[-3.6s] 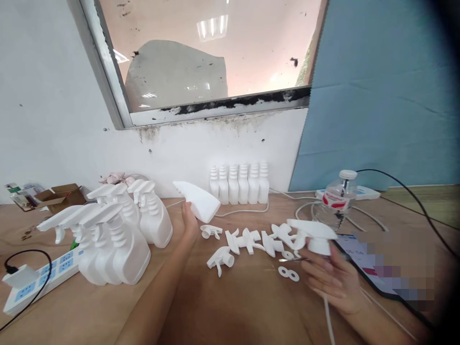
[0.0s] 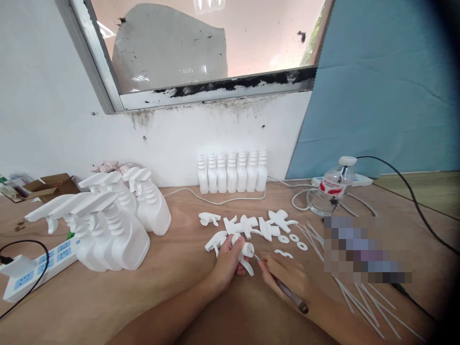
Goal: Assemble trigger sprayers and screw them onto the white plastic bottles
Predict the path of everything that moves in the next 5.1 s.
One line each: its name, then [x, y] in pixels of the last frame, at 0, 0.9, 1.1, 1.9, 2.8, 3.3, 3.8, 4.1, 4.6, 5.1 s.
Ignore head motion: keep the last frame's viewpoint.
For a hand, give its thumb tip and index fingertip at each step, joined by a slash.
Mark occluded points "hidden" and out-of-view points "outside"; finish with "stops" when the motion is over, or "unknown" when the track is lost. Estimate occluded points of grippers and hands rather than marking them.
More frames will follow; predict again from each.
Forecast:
white plastic bottle: [154, 211] [154, 211] [154, 211] [154, 211] [159, 214] [193, 264] [267, 303] [260, 285] [256, 284] [247, 277]
white trigger sprayer: [137, 177] [137, 177] [137, 177] [137, 177] [139, 174] [190, 191] [276, 245] [291, 222] [303, 220] [301, 227]
clear-handled screwdriver: [284, 287] [273, 287] [279, 289] [308, 275] [295, 274] [293, 263] [307, 258] [323, 244] [329, 250] [327, 246]
white ring gasket: [249, 249] [239, 247] [245, 248] [277, 253] stops
left hand: [244, 236]/[243, 246] [236, 233]/[238, 248] [237, 232]/[241, 246] [258, 261]/[258, 248] [158, 179]/[154, 169] [182, 185]/[176, 171] [263, 238]/[256, 224] [268, 279]/[260, 255] [259, 254]/[259, 258] [252, 245]/[255, 256]
right hand: [261, 262]/[266, 278] [252, 273]/[241, 261] [256, 269]/[242, 258] [287, 251]/[274, 241] [276, 255]/[265, 250] [272, 252]/[261, 262] [279, 257]/[266, 257] [293, 225]/[281, 228] [300, 230]/[286, 224] [297, 233]/[289, 222]

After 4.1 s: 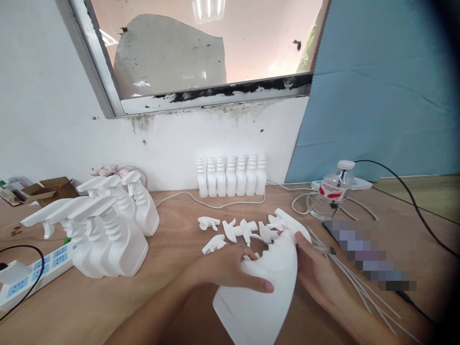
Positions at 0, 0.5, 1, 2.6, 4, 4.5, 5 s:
white plastic bottle: [260, 292] [256, 291] [247, 284] [186, 192] [194, 176] stops
white trigger sprayer: [290, 226] [302, 225] [300, 232] [344, 215] [324, 215] [316, 216] [296, 218]
thin white dip tube: hidden hidden hidden [319, 298] [286, 276] [278, 275] [316, 294]
left hand: [268, 286]/[259, 261] [258, 260]/[258, 264] [251, 250]/[254, 262] [195, 195]/[192, 193] [200, 184]/[189, 175] unknown
right hand: [292, 230]/[280, 233] [299, 235]/[285, 228] [296, 238]/[288, 226] [357, 230]/[344, 217] [329, 225]/[327, 218] [318, 225]/[312, 216] [310, 224]/[298, 227]

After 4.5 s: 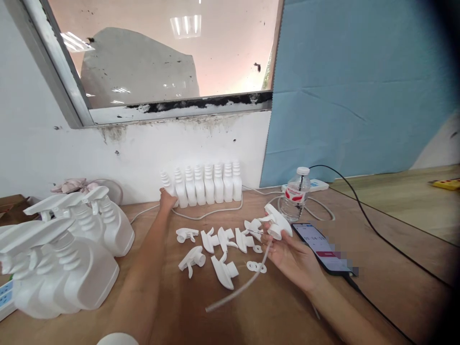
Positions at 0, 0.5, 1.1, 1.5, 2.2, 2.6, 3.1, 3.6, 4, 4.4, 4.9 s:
white trigger sprayer: [277, 221] [261, 225] [230, 263] [225, 280] [215, 274] [213, 281] [213, 279] stops
clear-handled screwdriver: hidden hidden hidden [252, 279] [309, 233] [294, 265] [267, 322] [265, 322] [260, 310] [258, 328] [259, 326]
thin white dip tube: [247, 285] [279, 300] [280, 328] [276, 342] [307, 274] hidden hidden hidden hidden hidden hidden
white ring gasket: hidden hidden hidden hidden hidden hidden hidden hidden [205, 275] [206, 277] [216, 281]
right hand: [279, 230]/[275, 222] [272, 230]/[264, 233] [244, 269]/[244, 273] [235, 281]/[244, 289] [282, 227]/[270, 226] unknown

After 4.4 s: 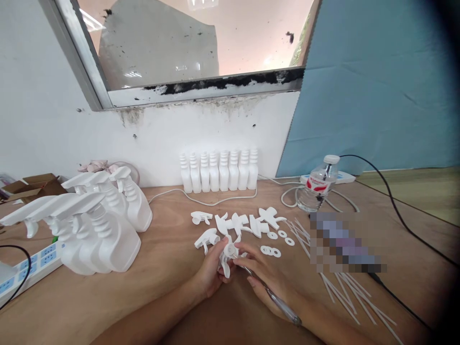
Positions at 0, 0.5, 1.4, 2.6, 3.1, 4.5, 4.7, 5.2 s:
white plastic bottle: [139, 207] [139, 207] [139, 207] [142, 214] [175, 219] [242, 309] [245, 296] [246, 265]
white trigger sprayer: [229, 255] [227, 255] [230, 256] [223, 268] stops
white trigger sprayer: [121, 174] [121, 174] [121, 174] [125, 171] [163, 169] [265, 243] [271, 226] [283, 214]
clear-handled screwdriver: [277, 301] [279, 300] [298, 283] [295, 256] [286, 244] [289, 253] [299, 243] [308, 238]
white ring gasket: [232, 251] [244, 254] [269, 260] stops
left hand: [227, 237]/[234, 255] [228, 238]/[231, 258] [231, 244]/[234, 253] [141, 171]/[133, 167] [157, 168]/[151, 157] [259, 228]/[261, 227] [252, 218]/[252, 216] [269, 264]/[252, 235]
right hand: [252, 275]/[235, 263] [249, 282]/[234, 255] [277, 254]/[270, 236] [273, 240]/[271, 259] [268, 232]/[266, 244] [267, 255]/[252, 240] [270, 237]/[259, 230] [282, 221]/[272, 217]

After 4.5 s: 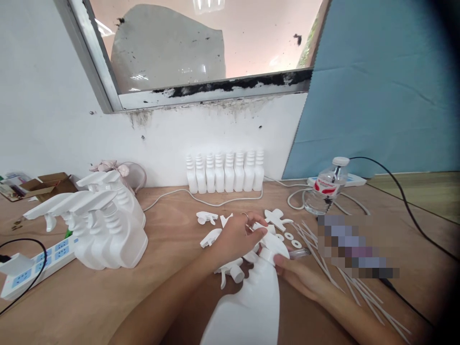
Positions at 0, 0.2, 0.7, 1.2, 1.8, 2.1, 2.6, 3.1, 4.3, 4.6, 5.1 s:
white plastic bottle: [248, 309] [251, 296] [253, 265] [252, 271] [252, 276] [252, 275] [252, 274] [250, 274] [240, 176] [255, 177] [253, 177]
white trigger sprayer: [272, 243] [278, 227] [290, 215] [294, 216] [297, 214] [299, 215] [297, 215] [296, 215] [329, 221] [333, 218] [310, 212]
clear-handled screwdriver: [297, 254] [307, 245] [316, 239] [319, 242] hidden hidden hidden hidden hidden hidden hidden
thin white dip tube: hidden hidden hidden hidden hidden hidden hidden hidden [285, 285] [276, 281] [284, 282]
left hand: [266, 228]/[268, 227] [260, 218]/[259, 217] [276, 263]/[259, 235] [271, 266]/[264, 238] [270, 268]/[264, 239] [268, 267]/[264, 237] [268, 267]/[263, 238] [270, 267]/[262, 238] [236, 180]/[231, 170] [250, 183]/[248, 173] [248, 194]/[246, 184]
right hand: [274, 255]/[258, 241] [277, 238]/[266, 231] [290, 222]/[279, 218] [290, 226]/[281, 223] [294, 224]/[284, 222] [296, 228]/[287, 219] [293, 225]/[286, 218] [292, 226]/[281, 223] [333, 235]/[311, 225] [337, 231]/[314, 220] [311, 223]/[300, 219]

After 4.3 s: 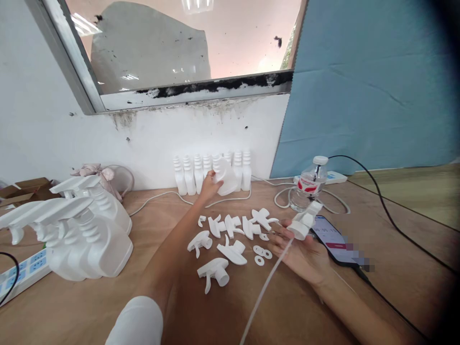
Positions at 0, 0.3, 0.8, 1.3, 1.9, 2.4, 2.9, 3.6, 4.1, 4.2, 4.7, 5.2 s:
white plastic bottle: [226, 177] [241, 178] stops
white trigger sprayer: [233, 252] [233, 252] [233, 252] [233, 252] [228, 240] stops
white trigger sprayer: [304, 221] [307, 218] [288, 213] [274, 216] [264, 226] [246, 253] [235, 276] [233, 273] stops
clear-handled screwdriver: hidden hidden hidden hidden hidden [264, 251] [258, 266] [258, 263] [317, 223] [309, 223] [280, 243] [284, 237]
thin white dip tube: [264, 287] [255, 284] [263, 284] [284, 295] [285, 304] [285, 312] [285, 321] [287, 320] [317, 266] hidden hidden hidden
left hand: [222, 182]/[218, 171] [237, 184]/[235, 174] [233, 195]/[231, 186] [259, 292]/[258, 284] [239, 262]/[240, 257] [220, 244]/[237, 249] [234, 257]/[241, 259] [235, 256]/[238, 256] [230, 259]/[236, 256] stops
right hand: [308, 235]/[290, 225] [311, 231]/[292, 221] [289, 223]/[280, 220] [281, 224]/[280, 224] [272, 227]/[276, 238] [255, 244]/[265, 259] [244, 264]/[258, 274] [244, 260]/[257, 272] [291, 211]/[285, 215] [293, 210]/[288, 210] [273, 239]/[263, 232] unknown

